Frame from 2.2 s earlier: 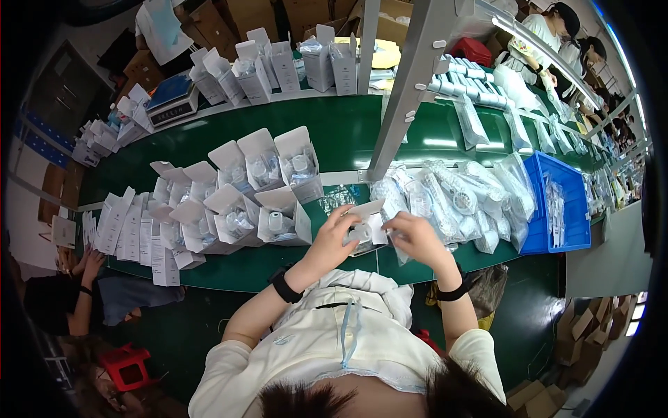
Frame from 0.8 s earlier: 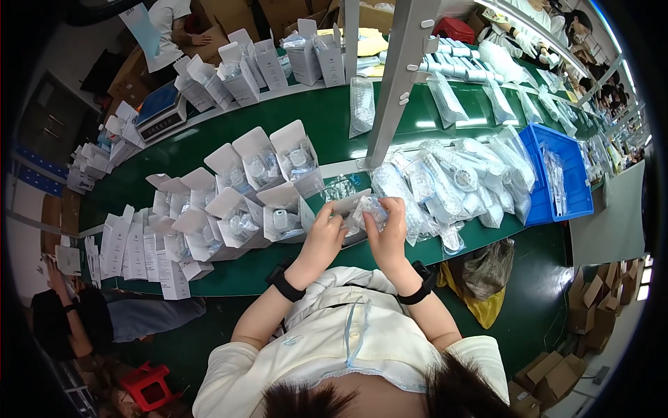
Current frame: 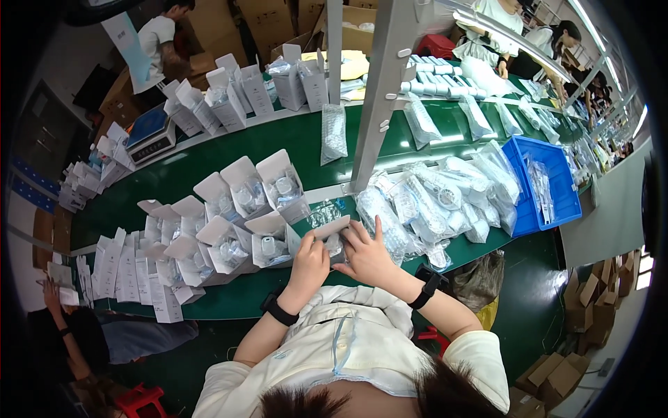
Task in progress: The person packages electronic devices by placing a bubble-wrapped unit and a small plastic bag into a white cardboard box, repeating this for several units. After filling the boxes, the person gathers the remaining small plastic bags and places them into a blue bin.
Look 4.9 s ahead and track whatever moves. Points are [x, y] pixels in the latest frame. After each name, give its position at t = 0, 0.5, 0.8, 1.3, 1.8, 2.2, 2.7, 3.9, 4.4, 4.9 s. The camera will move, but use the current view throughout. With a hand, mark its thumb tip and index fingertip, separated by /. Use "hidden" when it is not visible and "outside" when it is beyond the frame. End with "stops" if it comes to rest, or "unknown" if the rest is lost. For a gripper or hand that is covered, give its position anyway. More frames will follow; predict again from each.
white cardboard box: [333, 240] [324, 231] [318, 233] [311, 231] stops
bunch of bubble-wrapped devices: [333, 134] [333, 134] [333, 134] [333, 134] [394, 111] [373, 130] [459, 141] [459, 196] hidden hidden
bubble-wrapped device: [475, 116] [475, 116] [475, 116] [475, 116] [475, 116] [475, 116] [475, 116] [442, 121] [479, 179] [469, 177]
small clear plastic bag: [336, 245] [328, 237] [325, 235] [323, 232] hidden hidden hidden hidden hidden hidden
left hand: [325, 252]/[322, 250] [316, 244]/[316, 241] [309, 243]/[308, 236] [340, 286]/[328, 274] [351, 262]/[346, 251] [357, 253]/[352, 243] unknown
right hand: [341, 261]/[347, 245] [332, 261]/[339, 245] [396, 231]/[394, 211] [324, 134]/[312, 127] [362, 126]/[369, 116] [365, 136]/[375, 133] [465, 142]/[458, 140] [442, 132]/[440, 119] [488, 203]/[480, 179] [469, 198]/[469, 173]

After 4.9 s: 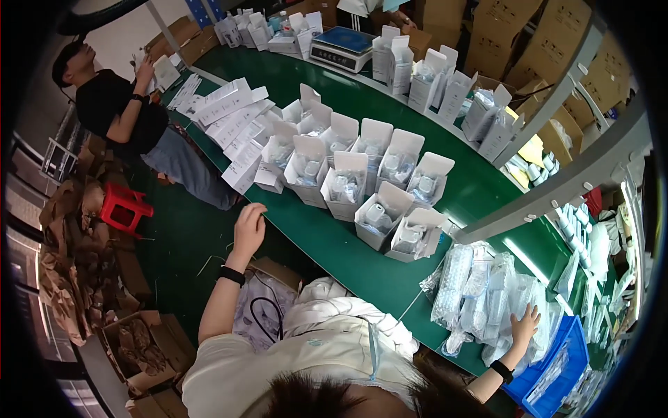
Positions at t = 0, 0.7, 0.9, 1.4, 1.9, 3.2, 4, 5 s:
white cardboard box: [242, 170] [254, 156] [245, 120] [413, 287] [414, 277] [388, 271] [385, 273] [394, 268]
bubble-wrapped device: [452, 283] [452, 283] [452, 283] [452, 283] [456, 279] [388, 278] [386, 277] [392, 272]
small clear plastic bag: hidden hidden hidden hidden hidden [459, 255] [460, 251] [375, 281]
left hand: [264, 219]/[267, 212] [248, 172]/[235, 147] [249, 197]/[213, 147] [382, 312]/[409, 280] [386, 295]/[405, 282] [377, 286]/[382, 276] [377, 278]/[377, 271] [376, 271]/[374, 266]
right hand: [512, 323]/[529, 305] [467, 309]/[482, 298] [408, 291]/[437, 270] [423, 299]/[446, 277] [458, 270]/[492, 258] [452, 275]/[459, 267] [455, 256]/[462, 246] [362, 301]/[371, 288]

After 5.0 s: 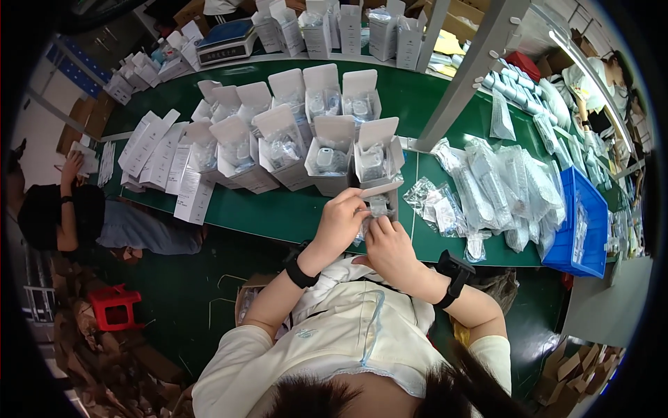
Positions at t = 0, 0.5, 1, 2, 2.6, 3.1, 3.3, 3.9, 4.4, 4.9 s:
white cardboard box: [378, 204] [238, 197] [223, 200] stops
white cardboard box: [149, 142] [149, 142] [164, 140] [363, 201] [410, 218] [404, 213] [409, 205] [394, 187] [377, 204] [367, 203]
bubble-wrapped device: [378, 208] [240, 196] [226, 198] hidden hidden hidden hidden hidden hidden hidden
bubble-wrapped device: [501, 115] [501, 115] [501, 115] [501, 115] [474, 112] [413, 101] [427, 108] [442, 187] [381, 211] [367, 206]
small clear plastic bag: [367, 227] [239, 211] [221, 212] hidden hidden hidden hidden hidden hidden hidden
small clear plastic bag: hidden hidden hidden hidden [440, 199] [440, 199] [440, 199] [440, 199] [440, 199] [418, 200]
left hand: [362, 214]/[357, 210] [229, 200]/[222, 197] [158, 162]/[145, 144] [310, 245]/[272, 196] [399, 255]/[414, 215] [395, 246]/[404, 208] [403, 241]/[401, 203] [402, 227]/[384, 199] [378, 234]/[358, 207] [355, 234]/[342, 198]
right hand: [366, 253]/[367, 235] [376, 225]/[368, 213] [357, 224]/[352, 216] [365, 264]/[389, 202] [478, 105]/[484, 103] [435, 113]/[442, 97] [437, 117]/[442, 94] [440, 190]/[475, 179] [402, 222]/[401, 206] [426, 208]/[428, 194]

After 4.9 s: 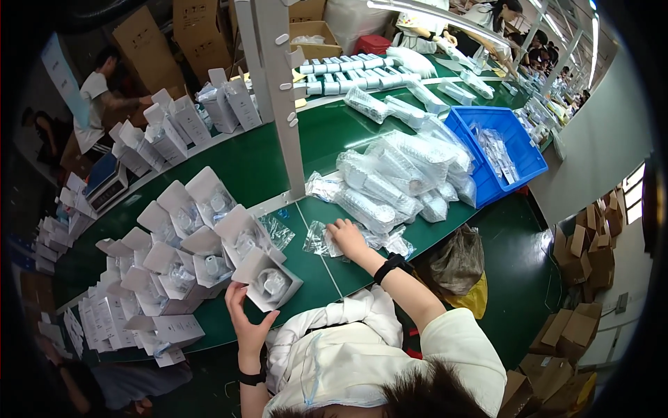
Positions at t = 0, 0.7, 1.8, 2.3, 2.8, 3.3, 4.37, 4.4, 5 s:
white cardboard box: [268, 281] [270, 274] [271, 273] [243, 306] [187, 321] stops
white cardboard box: hidden hidden hidden hidden [102, 308] [98, 319] [361, 213] [363, 215] [321, 231]
bubble-wrapped device: [271, 283] [271, 272] [272, 272] [246, 301] [188, 313] hidden hidden hidden hidden
bubble-wrapped device: [366, 104] [366, 104] [366, 104] [366, 104] [366, 104] [366, 104] [383, 257] [383, 258] [397, 204]
small clear plastic bag: [324, 239] [297, 269] [280, 286] [254, 315] [196, 324] hidden hidden hidden hidden
left hand: [277, 311]/[245, 291] [266, 290]/[259, 288] [265, 286]/[259, 286] [228, 311]/[223, 314] [121, 337]/[103, 332] [116, 339]/[91, 333] [342, 274]/[292, 230] [344, 274]/[299, 228] [325, 263]/[313, 230]
right hand: [335, 241]/[329, 228] [304, 254]/[308, 252] [297, 299]/[290, 289] [297, 313]/[287, 303] [302, 241]/[298, 239] [344, 135]/[346, 124] [387, 236]/[392, 195] [385, 236]/[394, 200] [391, 208]/[410, 176]

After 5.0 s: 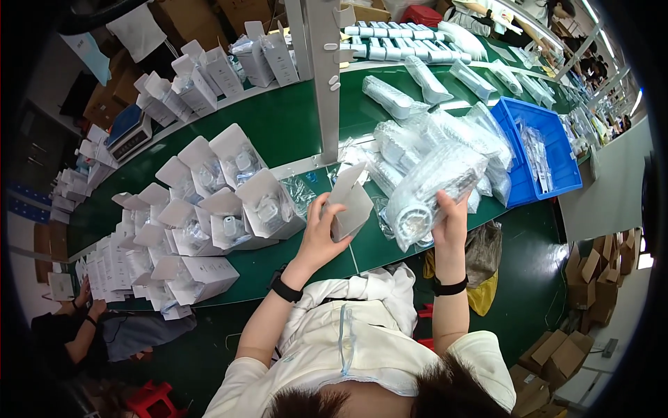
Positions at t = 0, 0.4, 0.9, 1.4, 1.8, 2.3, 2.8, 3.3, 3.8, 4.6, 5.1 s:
white cardboard box: [350, 204] [330, 225] [315, 237] [315, 232] [321, 229] [253, 265] [230, 273] [230, 273] [230, 273] hidden hidden
white cardboard box: hidden hidden hidden hidden hidden hidden [100, 266] [95, 256] [145, 275] [370, 198] [353, 216]
bubble-wrapped device: [433, 191] [366, 187] [319, 240] [316, 236] [322, 231] [251, 267] [221, 272] [221, 272] [221, 272] hidden hidden
bubble-wrapped device: [392, 97] [392, 97] [392, 97] [392, 97] [392, 97] [392, 97] [392, 97] [392, 97] [324, 72] [397, 229] [407, 178]
small clear plastic bag: [384, 216] [388, 217] [393, 217] [390, 208] [325, 240] [264, 272] [252, 285] hidden hidden hidden hidden
left hand: [348, 238]/[341, 202] [349, 239]/[321, 224] [329, 264]/[300, 247] [313, 246]/[305, 242] [312, 240]/[304, 236] [239, 270]/[236, 265] [118, 276]/[94, 271] [113, 284]/[94, 277] [166, 328]/[129, 301] [364, 232]/[349, 198] [370, 235]/[342, 214]
right hand: [428, 196]/[452, 164] [357, 201]/[406, 181] [397, 226]/[396, 208] [388, 220]/[392, 193] [328, 262]/[324, 247] [366, 229]/[360, 223] [348, 209]/[345, 208] [380, 109]/[383, 101] [349, 95]/[359, 70] [400, 218]/[418, 175] [391, 178]/[431, 162]

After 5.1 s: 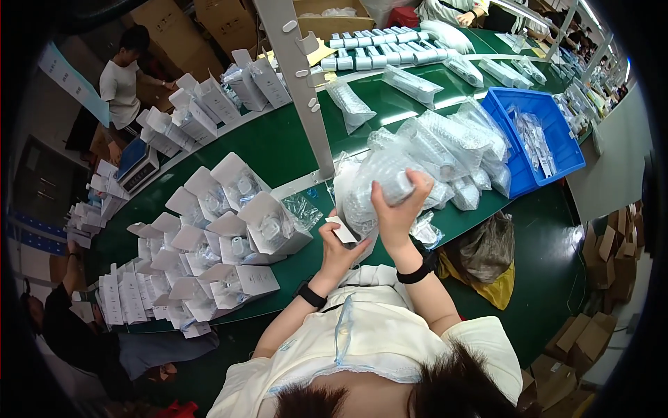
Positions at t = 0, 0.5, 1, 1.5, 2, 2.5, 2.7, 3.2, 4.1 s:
white cardboard box: [350, 225] [326, 208] [332, 209] [328, 209] [327, 207] [330, 231] [315, 260] [276, 265] [276, 265]
bubble-wrapped device: [374, 186] [329, 209] [334, 209] [331, 208] [327, 210] [330, 227] [311, 259] [277, 259] hidden
bubble-wrapped device: [350, 104] [350, 104] [350, 104] [350, 104] [350, 104] [350, 104] [350, 104] [350, 104] [258, 119]
small clear plastic bag: [426, 230] [421, 226] [398, 215] [328, 216] [321, 219] [331, 240] [315, 270] [283, 272] hidden
left hand: [369, 241]/[339, 224] [341, 238]/[310, 221] [336, 231]/[329, 225] [322, 222]/[317, 218] [321, 220]/[316, 220] [318, 236]/[315, 234] [294, 268]/[292, 265] [257, 285]/[246, 277] [203, 194]/[202, 189]
right hand: [377, 185]/[413, 165] [422, 236]/[429, 219] [397, 228]/[405, 199] [345, 232]/[333, 226] [344, 227]/[329, 226] [360, 242]/[343, 231] [358, 215]/[346, 194] [266, 173]/[262, 159] [263, 117]/[266, 104]

